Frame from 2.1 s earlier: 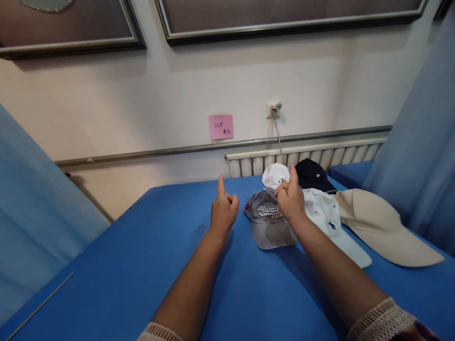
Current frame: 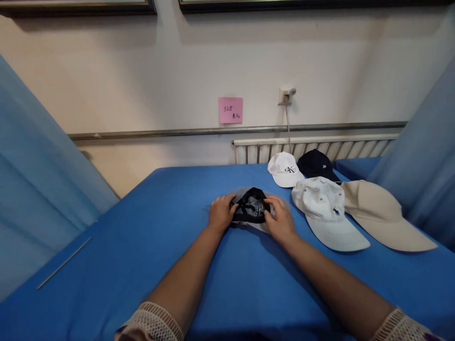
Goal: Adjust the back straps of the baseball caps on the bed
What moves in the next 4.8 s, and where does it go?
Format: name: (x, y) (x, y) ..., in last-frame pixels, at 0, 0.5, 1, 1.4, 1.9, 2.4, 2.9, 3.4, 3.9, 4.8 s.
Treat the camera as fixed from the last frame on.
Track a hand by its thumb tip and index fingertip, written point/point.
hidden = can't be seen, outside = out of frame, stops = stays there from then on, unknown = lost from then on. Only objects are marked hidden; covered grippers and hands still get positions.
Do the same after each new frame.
gray baseball cap: (250, 208) (260, 209) stops
left hand: (236, 204)/(236, 196) (249, 211)/(249, 207) (248, 213)/(249, 206) (251, 214)/(253, 208) (250, 213)/(251, 206) (250, 213)/(250, 205) (249, 214)/(252, 206) (248, 212)/(250, 207) (247, 211)/(249, 205) (242, 212)/(247, 205)
right hand: (267, 210)/(263, 200) (250, 214)/(246, 199) (253, 207)/(254, 206) (252, 207)/(255, 212) (256, 202)/(256, 208) (254, 208)/(255, 206) (252, 216)/(247, 206) (251, 215)/(249, 209) (251, 215)/(250, 209) (252, 211)/(252, 206)

